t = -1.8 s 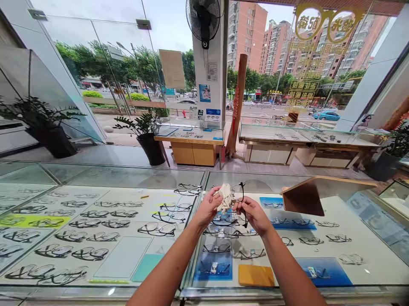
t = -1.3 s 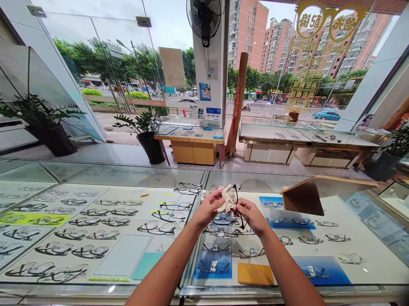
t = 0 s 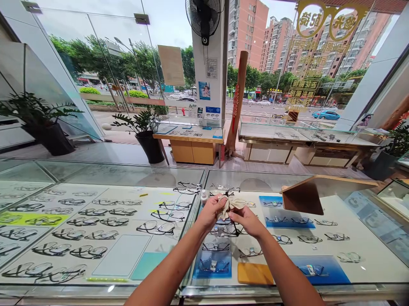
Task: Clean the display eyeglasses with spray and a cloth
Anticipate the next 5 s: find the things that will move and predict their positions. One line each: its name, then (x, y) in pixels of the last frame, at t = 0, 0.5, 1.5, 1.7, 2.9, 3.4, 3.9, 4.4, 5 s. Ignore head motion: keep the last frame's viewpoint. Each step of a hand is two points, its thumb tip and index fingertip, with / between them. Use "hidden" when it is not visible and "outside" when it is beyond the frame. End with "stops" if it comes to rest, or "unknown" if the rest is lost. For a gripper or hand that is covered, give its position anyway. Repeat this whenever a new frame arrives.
black half-rim eyeglasses: (229, 212) (229, 212) (230, 210) (229, 210) (229, 211) (229, 210) (240, 200) (241, 199) (237, 200)
beige cleaning cloth: (224, 208) (222, 209) (225, 208) (228, 206) (230, 207) (232, 206) (230, 205) (234, 215) (232, 216)
left hand: (227, 199)/(226, 203) (225, 195)/(226, 202) (228, 202)/(230, 198) (230, 205)/(231, 201) (229, 203)/(233, 201) (230, 202)/(232, 202) (226, 194)/(231, 196) (234, 203)/(240, 204) (239, 208)/(242, 205)
right hand: (229, 214)/(226, 214) (229, 212)/(227, 216) (230, 211)/(228, 213) (229, 212)/(227, 211) (228, 213)/(226, 212) (228, 212)/(226, 211) (246, 197)/(244, 203) (242, 197)/(239, 202) (237, 200)/(234, 204)

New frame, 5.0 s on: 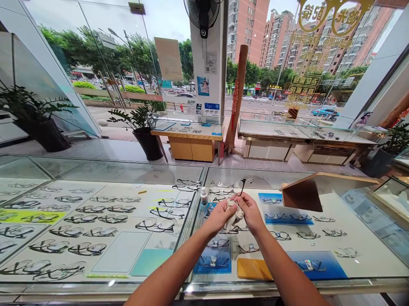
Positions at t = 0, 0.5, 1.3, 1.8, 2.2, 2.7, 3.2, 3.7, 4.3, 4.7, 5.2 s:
black half-rim eyeglasses: (238, 198) (237, 198) (238, 201) (242, 228) (250, 239) (253, 239) (250, 241) (256, 246) (294, 243) (254, 249) (236, 254)
beige cleaning cloth: (233, 213) (234, 212) (233, 236) (244, 286) outside outside outside outside outside outside outside
left hand: (239, 206)/(243, 203) (237, 205)/(240, 201) (238, 205)/(236, 204) (241, 245)/(238, 237) (248, 254)/(243, 252) (252, 261)/(250, 251) (251, 269)/(253, 251) (246, 256)/(248, 254) (251, 265)/(253, 261) (236, 252)/(232, 227) (240, 267)/(230, 248)
right hand: (238, 198)/(234, 201) (236, 199)/(233, 203) (239, 236)/(247, 214) (253, 249)/(255, 230) (250, 249)/(245, 243) (251, 257)/(246, 247) (252, 254)/(247, 250) (259, 253)/(256, 246) (300, 259)/(292, 249) (265, 271)/(258, 270) (250, 264)/(247, 268)

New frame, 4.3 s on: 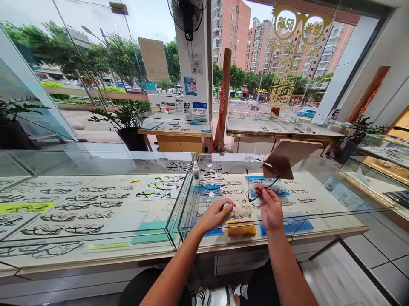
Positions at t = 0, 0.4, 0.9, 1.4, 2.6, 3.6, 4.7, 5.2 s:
black half-rim eyeglasses: (261, 183) (232, 187) (220, 195) (217, 181) (216, 123) stops
beige cleaning cloth: (238, 210) (232, 216) stops
left hand: (232, 206)/(235, 208) (220, 197)/(217, 183) (224, 207)/(215, 188) (222, 190)/(208, 174) (210, 127)/(197, 116) (210, 128)/(197, 115) (211, 127)/(198, 111) (211, 128)/(201, 112)
right hand: (263, 190)/(260, 188) (239, 198)/(235, 200) (230, 201)/(228, 205) (230, 187)/(228, 181) (228, 131)/(232, 119) (229, 130)/(232, 120) (239, 120)/(234, 118) (239, 120)/(235, 118)

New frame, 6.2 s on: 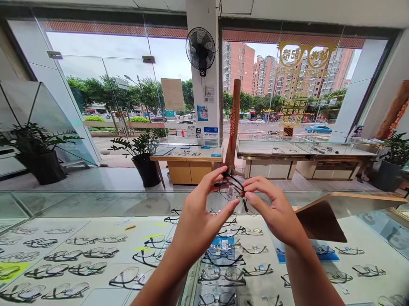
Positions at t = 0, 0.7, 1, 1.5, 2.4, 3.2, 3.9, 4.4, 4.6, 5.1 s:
black half-rim eyeglasses: (233, 186) (235, 181) (228, 180) (185, 219) (187, 219) hidden hidden (184, 218) stops
black-framed eyeglasses: hidden hidden hidden hidden hidden (185, 213) (232, 188) (241, 192) stops
left hand: (236, 201)/(227, 168) (237, 191)/(237, 192) (232, 187)/(230, 193) (178, 222)/(176, 223) (172, 232)/(176, 228) (177, 213)/(176, 214) (233, 191)/(229, 191) (239, 193)/(235, 194) stops
right hand: (246, 194)/(243, 199) (241, 190)/(235, 187) (233, 199)/(227, 189) (250, 210)/(281, 233) (249, 230)/(275, 242) (270, 220)/(274, 210) (266, 218)/(276, 208) (253, 204)/(263, 201) (250, 202)/(260, 199) (249, 198)/(257, 196)

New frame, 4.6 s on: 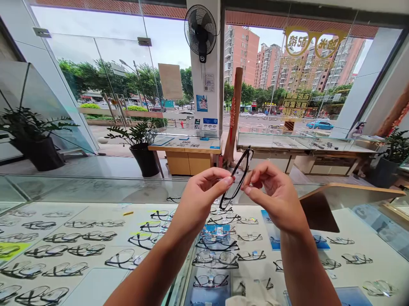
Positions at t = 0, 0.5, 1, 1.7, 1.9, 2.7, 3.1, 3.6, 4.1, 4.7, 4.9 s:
black-framed eyeglasses: (236, 179) (236, 177) (238, 178) (238, 178) (238, 176) (236, 177) (234, 178) (224, 170) (227, 175) (231, 177) (232, 175)
left hand: (234, 180)/(230, 181) (236, 178)/(230, 179) (238, 179)/(233, 181) (237, 178)/(233, 180) (238, 178)/(234, 179) (238, 179)/(233, 179) (236, 180)/(230, 180) (224, 172)/(220, 173) (229, 177)/(223, 179) (234, 177)/(228, 179) (234, 177)/(228, 178)
right hand: (245, 188)/(255, 185) (244, 184)/(252, 182) (244, 183)/(254, 183) (245, 182)/(258, 185) (246, 180)/(259, 185) (241, 183)/(256, 183) (243, 186)/(257, 186) (255, 174)/(268, 180) (264, 167)/(274, 177) (234, 183)/(247, 187) (236, 181)/(250, 186)

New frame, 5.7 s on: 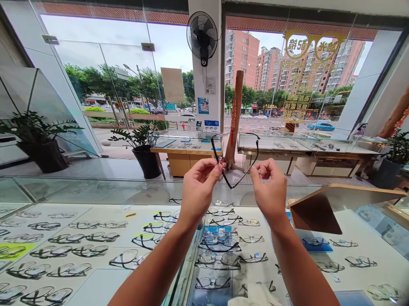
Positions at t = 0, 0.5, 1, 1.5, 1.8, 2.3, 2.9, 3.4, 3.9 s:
black-framed eyeglasses: (230, 163) (230, 167) (219, 162) (233, 175) (230, 177) (232, 175) (244, 167) (250, 165) (254, 162)
small white spray bottle: (200, 224) (200, 224) (200, 224) (200, 224) (200, 224) (200, 224) (200, 224) (199, 218) (203, 204)
left hand: (224, 167)/(220, 167) (230, 172)/(226, 172) (219, 164)/(217, 165) (237, 178)/(231, 180) (232, 181)/(227, 183) (234, 178)/(229, 180) (223, 180)/(224, 183) (204, 223)/(202, 211) (201, 204)/(201, 201)
right hand: (253, 168)/(262, 178) (246, 176)/(244, 180) (247, 177)/(247, 179) (242, 176)/(251, 182) (249, 175)/(255, 182) (239, 179)/(241, 181) (232, 179)/(228, 180) (238, 178)/(235, 180) (242, 175)/(239, 177)

